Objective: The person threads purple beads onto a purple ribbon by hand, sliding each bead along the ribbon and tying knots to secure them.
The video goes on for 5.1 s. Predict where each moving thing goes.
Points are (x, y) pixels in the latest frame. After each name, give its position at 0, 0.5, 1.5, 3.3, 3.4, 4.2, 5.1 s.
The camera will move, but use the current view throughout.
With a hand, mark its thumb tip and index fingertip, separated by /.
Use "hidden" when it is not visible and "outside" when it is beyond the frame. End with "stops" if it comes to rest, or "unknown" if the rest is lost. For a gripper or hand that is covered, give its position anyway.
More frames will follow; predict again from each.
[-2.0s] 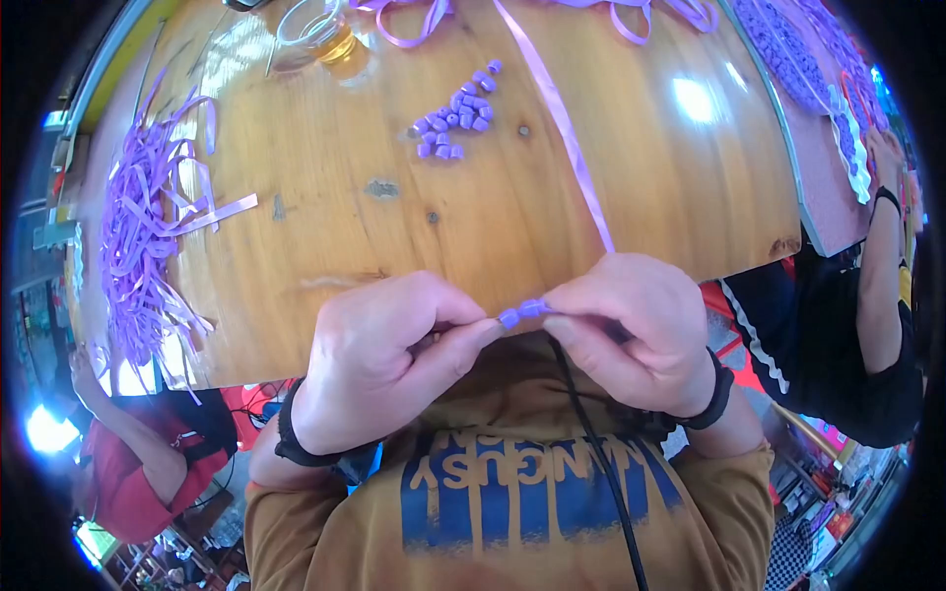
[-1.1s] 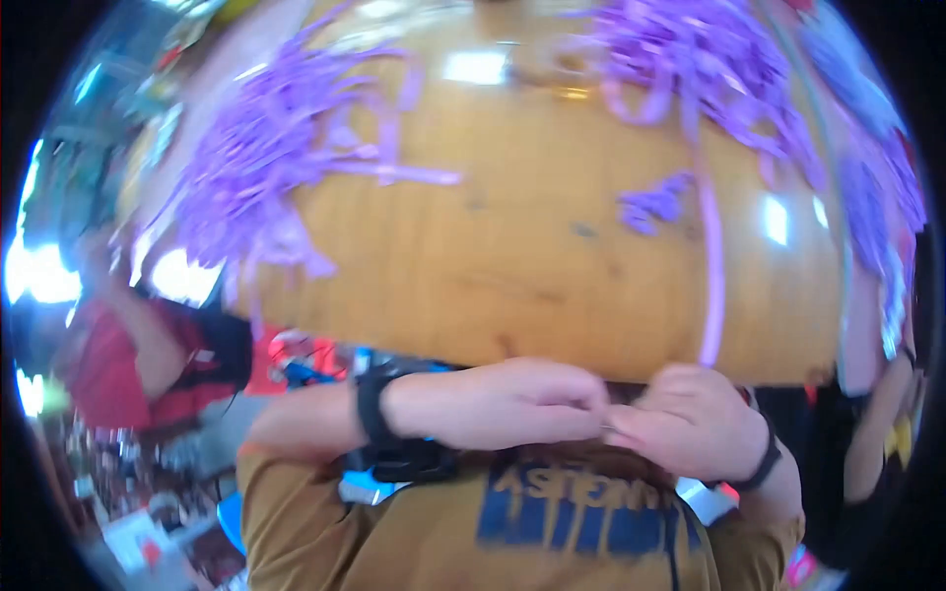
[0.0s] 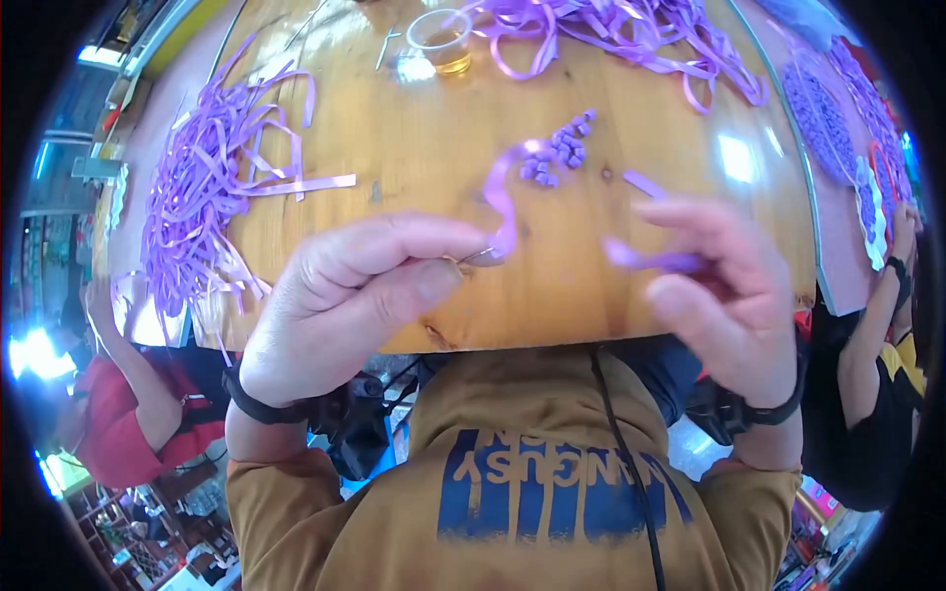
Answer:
purple ribbon: (510, 177) (548, 220) outside hidden hidden hidden hidden
metal threading needle: (476, 257) (568, 307) hidden (539, 143) (535, 152) (566, 231) (685, 312)
left hand: (442, 286)/(483, 253) (525, 325)/(533, 319) unknown
right hand: (666, 278)/(655, 205) (569, 285)/(557, 285) (701, 223)/(703, 161) (617, 232)/(620, 199) (611, 231)/(614, 199) (654, 201)/(653, 170) (745, 292)/(721, 278)

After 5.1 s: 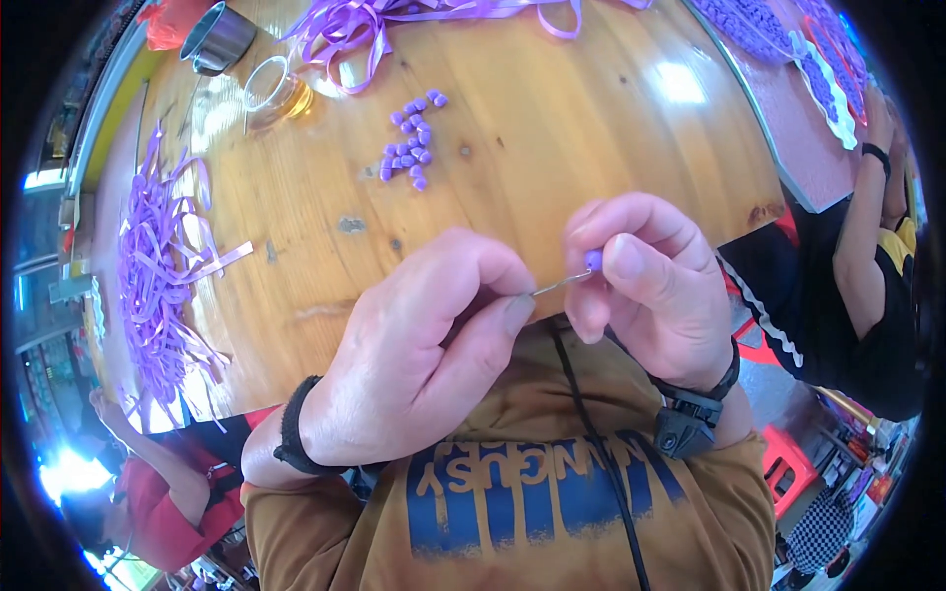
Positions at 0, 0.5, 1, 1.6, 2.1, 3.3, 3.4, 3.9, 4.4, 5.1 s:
metal threading needle: (556, 285) (553, 286) (554, 294) (545, 290) (541, 277) (520, 277) (548, 289) (606, 320) (596, 328) (585, 332)
purple bead: (594, 262) (596, 276) (584, 274) (570, 278) (526, 289) (508, 290) (530, 305) (579, 338) (566, 347) (563, 347)
purple bead: hidden hidden hidden hidden hidden (776, 112) (762, 168) (654, 287) (631, 308) (612, 325)
left hand: (509, 310)/(513, 292) (506, 309)/(514, 294) (514, 317)/(517, 301) (505, 311)/(520, 295) (510, 291)/(535, 267) (500, 298)/(514, 269) (518, 298)/(537, 265) (551, 341)/(589, 315) (542, 346)/(578, 321) (539, 346)/(574, 322)
right hand: (624, 239)/(587, 231) (623, 271)/(586, 254) (607, 276)/(589, 246) (579, 296)/(592, 238) (601, 270)/(589, 210) (791, 125)/(766, 87) (774, 174)/(750, 133) (663, 292)/(643, 252) (637, 326)/(633, 283) (624, 332)/(610, 305)

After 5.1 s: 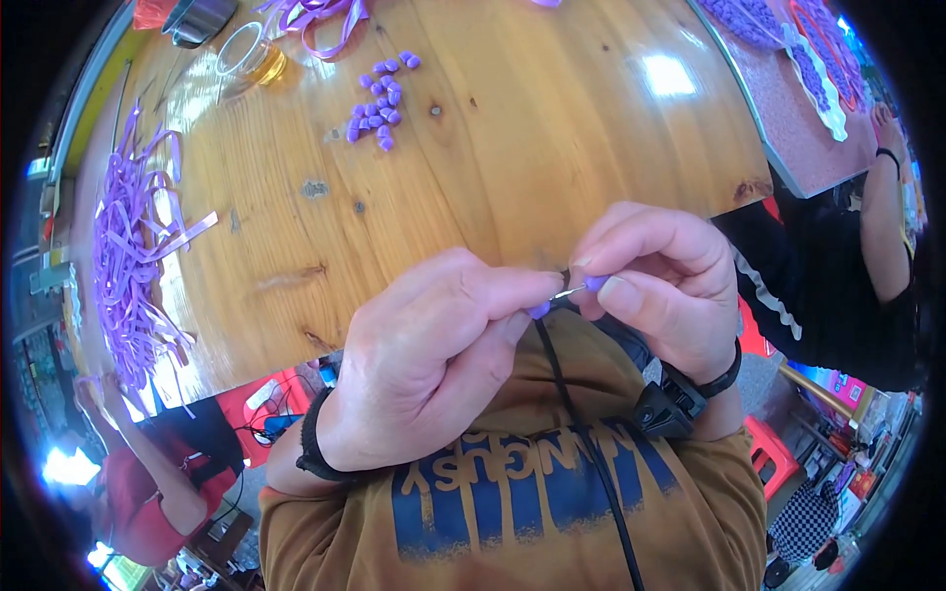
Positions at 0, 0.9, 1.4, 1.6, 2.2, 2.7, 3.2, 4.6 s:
purple ribbon: hidden outside (564, 0) (531, 72) (515, 209) (511, 155) (474, 124) (476, 140)
metal threading needle: (565, 294) (483, 280) (443, 274) (471, 254) (499, 182) (606, 219) (541, 237) (524, 267)
purple bead: (540, 310) hidden hidden hidden hidden hidden hidden (454, 297)
purple bead: (594, 284) (478, 284) (427, 284) (455, 267) (484, 195) hidden hidden (491, 286)
left hand: (513, 311)/(551, 281) (473, 305)/(502, 262) (418, 296)/(437, 258) (439, 275)/(469, 239) (482, 223)/(503, 180) (568, 250)/(603, 223) (488, 270)/(521, 228) (488, 293)/(519, 251)
right hand: (608, 293)/(593, 260) (524, 291)/(506, 262) (590, 74)/(574, 38) (615, 228)/(592, 203) (719, 245)/(710, 232) (864, 228)/(850, 239) (588, 226)/(579, 212) (554, 286)/(552, 265)

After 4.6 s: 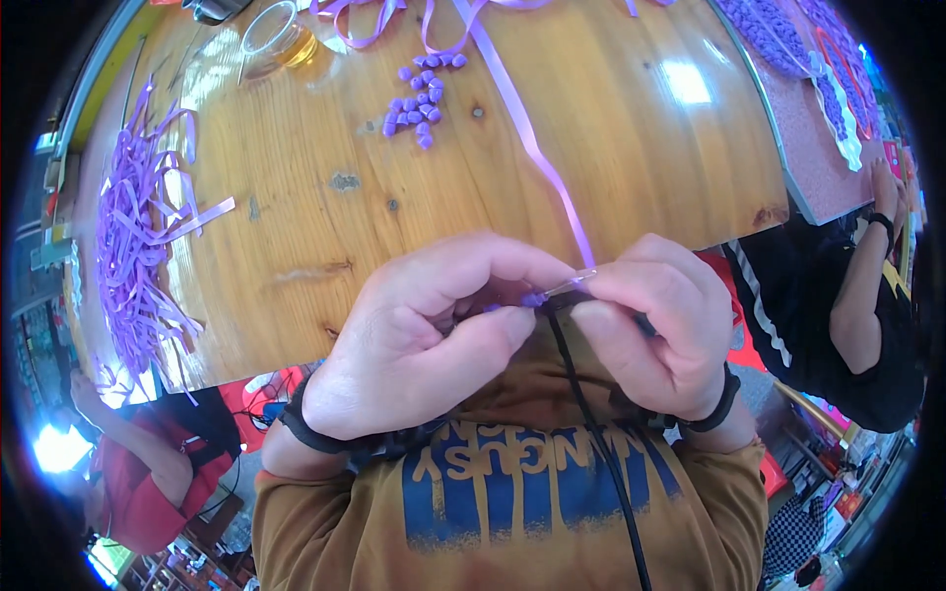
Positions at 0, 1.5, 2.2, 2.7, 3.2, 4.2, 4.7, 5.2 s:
purple ribbon: (538, 160) (549, 175) (527, 137) (529, 147) (554, 241) (410, 189) (251, 200) (192, 257)
metal threading needle: (565, 284) (509, 305) hidden hidden hidden hidden hidden hidden
purple bead: (494, 309) (531, 302) hidden hidden hidden hidden hidden hidden
purple bead: (531, 300) (552, 302) hidden hidden hidden hidden hidden hidden
left hand: (527, 307)/(561, 267) (509, 321)/(478, 309) (482, 343)/(473, 339) (495, 395)/(473, 407) (277, 295)/(274, 312) (362, 348)/(370, 263) (177, 241)/(193, 210) (165, 251)/(169, 219)
right hand: (589, 302)/(591, 284) (559, 343)/(544, 284) (511, 339)/(518, 331) (507, 412)/(542, 386) (652, 265)/(665, 254) (476, 391)/(438, 242) (527, 231)/(524, 131) (568, 194)/(551, 122)

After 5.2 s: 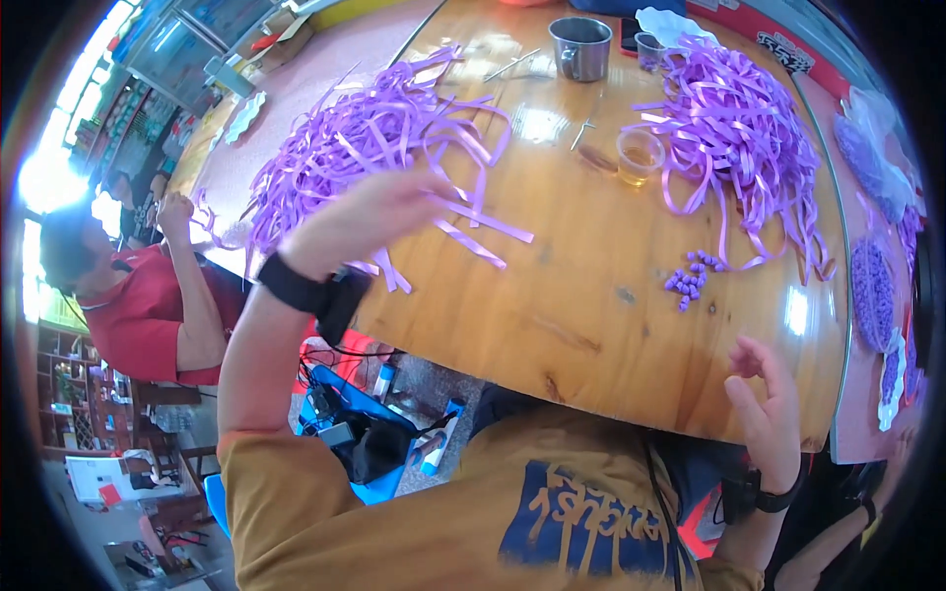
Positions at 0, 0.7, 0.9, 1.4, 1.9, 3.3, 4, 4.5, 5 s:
purple ribbon: hidden hidden hidden hidden hidden hidden (397, 326) (394, 260) (453, 422)
metal threading needle: hidden (593, 219) (687, 262) hidden hidden hidden hidden hidden hidden
left hand: (438, 211)/(453, 190) (576, 233)/(571, 238) (672, 267)/(663, 260) (886, 256)/(892, 255) (836, 209)/(840, 208) (893, 329)/(891, 312) outside/(499, 558) (479, 270)/(477, 259) (329, 346)/(352, 337)
right hand: (734, 383)/(744, 339) (803, 550)/(794, 535) unknown

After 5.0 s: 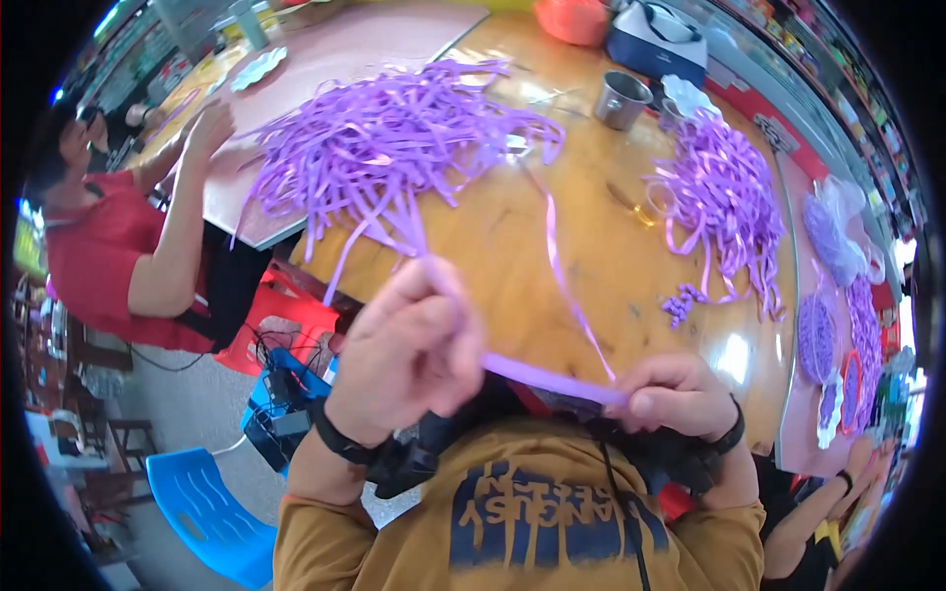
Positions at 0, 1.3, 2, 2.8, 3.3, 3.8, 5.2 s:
purple ribbon: (569, 384) (724, 381) (680, 375) (746, 344) (752, 359) (753, 358) (753, 399)
small pile of purple beads: (681, 304) (681, 304) (660, 305) (686, 283) stops
left hand: (457, 309)/(471, 304) (647, 360)/(638, 371) (578, 379)/(574, 384) (629, 400)/(629, 397) (646, 397)/(644, 392) (657, 385)/(657, 367) (647, 384)/(647, 379)
right hand: (640, 391)/(613, 401) (734, 387)/(725, 392) (648, 312)/(672, 268) (687, 364)/(681, 325) (688, 395)/(692, 363) (684, 402)/(690, 391) (677, 402)/(681, 388)

